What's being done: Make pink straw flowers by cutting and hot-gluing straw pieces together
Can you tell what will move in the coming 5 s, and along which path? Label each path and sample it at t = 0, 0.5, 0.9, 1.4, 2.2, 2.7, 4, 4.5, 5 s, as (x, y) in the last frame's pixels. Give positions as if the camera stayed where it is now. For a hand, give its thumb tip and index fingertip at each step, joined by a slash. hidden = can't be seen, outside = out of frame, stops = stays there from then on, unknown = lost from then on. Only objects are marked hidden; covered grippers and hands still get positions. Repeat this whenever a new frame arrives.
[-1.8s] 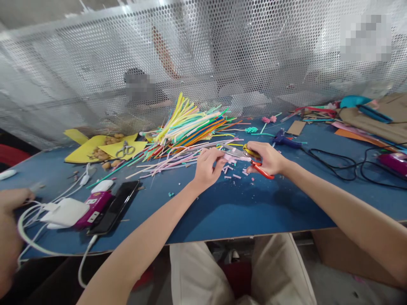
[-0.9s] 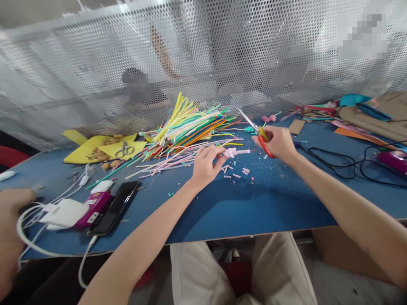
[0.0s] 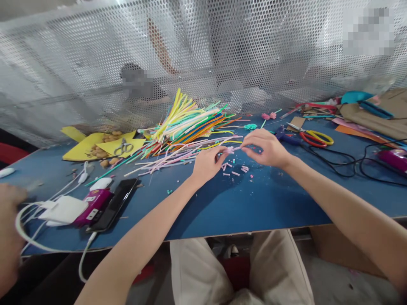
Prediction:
pale pink straw flower: (230, 150) (230, 148) (230, 148) (231, 148) (232, 148) (232, 151) (235, 148) (254, 130) (252, 131)
left hand: (229, 154)/(228, 150) (228, 153)/(225, 150) (229, 153)/(226, 150) (228, 155)/(227, 150) (229, 154)/(228, 150) (231, 155)/(231, 152) (227, 153)/(229, 151) (206, 141)/(208, 139) (197, 139)/(198, 139)
right hand: (244, 151)/(241, 150) (239, 154)/(238, 151) (240, 152)/(235, 151) (243, 147)/(235, 149) (242, 150)/(239, 145) (240, 153)/(236, 151) (243, 149)/(243, 150) (261, 131)/(260, 131) (262, 131)/(261, 128)

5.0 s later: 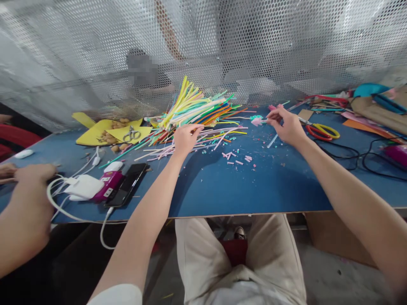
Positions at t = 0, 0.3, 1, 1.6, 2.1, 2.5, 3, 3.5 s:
pale pink straw flower: (258, 121) (259, 121) (256, 121) (244, 129) (242, 129) (234, 133) (236, 131) (253, 121)
left hand: (203, 127)/(204, 127) (200, 127)/(201, 127) (197, 127)/(197, 126) (201, 128)/(199, 126) (208, 130)/(208, 128) (219, 133)/(221, 132) (216, 133)/(217, 131) (201, 126)/(202, 126)
right hand: (268, 121)/(267, 119) (270, 121)/(269, 121) (270, 121)/(269, 113) (259, 127)/(257, 122) (256, 131)/(253, 124) (249, 137)/(245, 128) (252, 135)/(247, 127) (268, 122)/(265, 116)

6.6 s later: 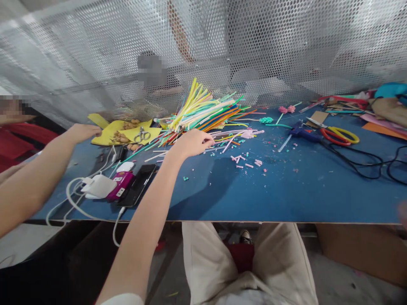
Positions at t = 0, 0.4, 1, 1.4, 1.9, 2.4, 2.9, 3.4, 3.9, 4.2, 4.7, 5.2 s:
pale pink straw flower: (248, 133) (248, 133) (236, 165) (235, 165) (237, 160) (236, 161) (239, 161) (240, 163) stops
left hand: (211, 143)/(212, 146) (201, 160)/(201, 164) (231, 167)/(231, 165) (231, 166)/(229, 167) (230, 160)/(230, 162) (230, 160)/(228, 161) (233, 163)/(232, 162) (235, 166)/(235, 165) stops

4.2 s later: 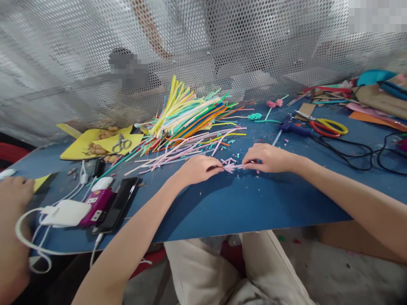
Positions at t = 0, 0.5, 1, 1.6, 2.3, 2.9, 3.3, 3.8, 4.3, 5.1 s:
dark blue hot glue gun: (293, 128) (293, 128) (292, 123) (290, 115) (296, 102) (291, 115) (271, 129) (262, 133) (271, 134) (268, 129)
right hand: (245, 169)/(243, 169) (283, 123)/(283, 124) (292, 127)/(294, 122) (291, 123)/(294, 116) (291, 116)/(298, 106) (281, 126)/(286, 121) (272, 138)/(271, 128) (271, 143)/(266, 136) (277, 145)/(280, 140) (271, 146)/(280, 146)

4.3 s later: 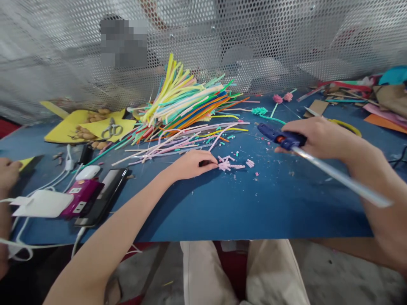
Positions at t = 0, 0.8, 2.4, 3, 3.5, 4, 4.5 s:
pale pink straw flower: (225, 165) (226, 165) (226, 166) (227, 165) (228, 166) (229, 167) (232, 156)
dark blue hot glue gun: (280, 137) (280, 136) (264, 160) (265, 156) (266, 153) (268, 152) (280, 151)
left hand: (217, 166)/(218, 167) (220, 170)/(218, 167) (221, 169)/(219, 167) (221, 172)/(220, 167) (224, 177)/(218, 171) (227, 169)/(223, 167) (221, 157)/(227, 157)
right hand: (282, 147)/(286, 142) (275, 148)/(285, 148) (262, 172)/(266, 171) (262, 167)/(266, 171) (261, 164)/(268, 171) (265, 161)/(269, 170) (273, 161)/(279, 161)

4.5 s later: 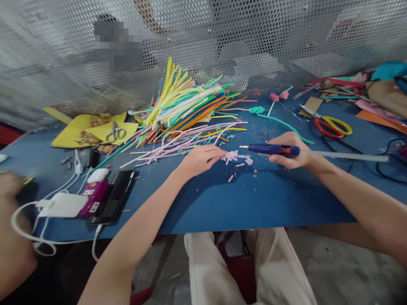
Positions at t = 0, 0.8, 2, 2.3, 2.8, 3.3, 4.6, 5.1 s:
dark blue hot glue gun: (275, 150) (277, 150) (268, 156) (268, 156) (267, 157) (266, 157) (280, 129) (280, 129)
right hand: (268, 159)/(274, 159) (268, 161)/(275, 159) (265, 171)/(274, 165) (264, 172)/(274, 165) (264, 173)/(273, 165) (263, 172)/(272, 165) (239, 163)/(243, 162) (252, 151)/(246, 150)

